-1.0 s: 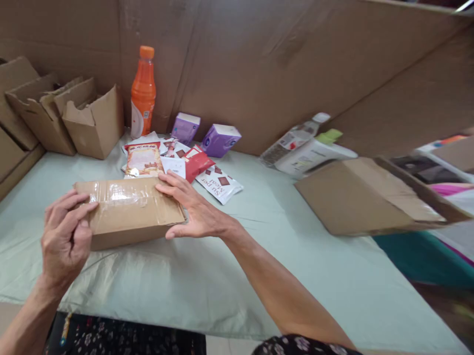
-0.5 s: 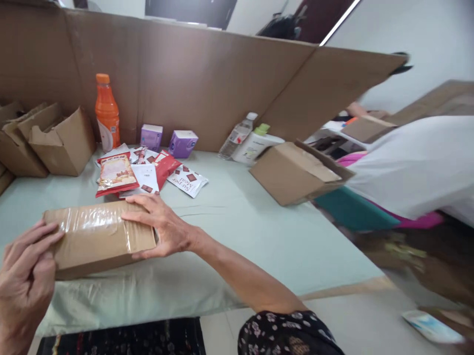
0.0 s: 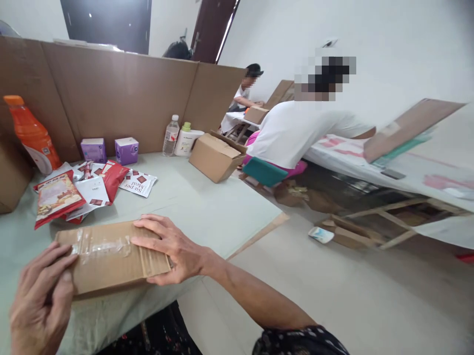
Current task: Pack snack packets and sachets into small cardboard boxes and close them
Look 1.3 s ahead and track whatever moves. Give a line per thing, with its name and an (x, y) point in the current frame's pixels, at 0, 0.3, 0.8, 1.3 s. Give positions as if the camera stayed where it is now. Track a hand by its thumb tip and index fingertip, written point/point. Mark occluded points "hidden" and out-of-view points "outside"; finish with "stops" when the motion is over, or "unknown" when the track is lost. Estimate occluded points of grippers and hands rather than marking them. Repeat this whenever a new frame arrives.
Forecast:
taped closed cardboard box: (113, 258) (181, 226) (256, 189) (259, 187)
left hand: (69, 273)/(80, 256) (134, 249)/(136, 223) (125, 276)/(131, 260) (127, 283)/(133, 267)
right hand: (147, 281)/(131, 242) (207, 244)/(203, 212) (276, 199)/(280, 184) (271, 191)/(291, 176)

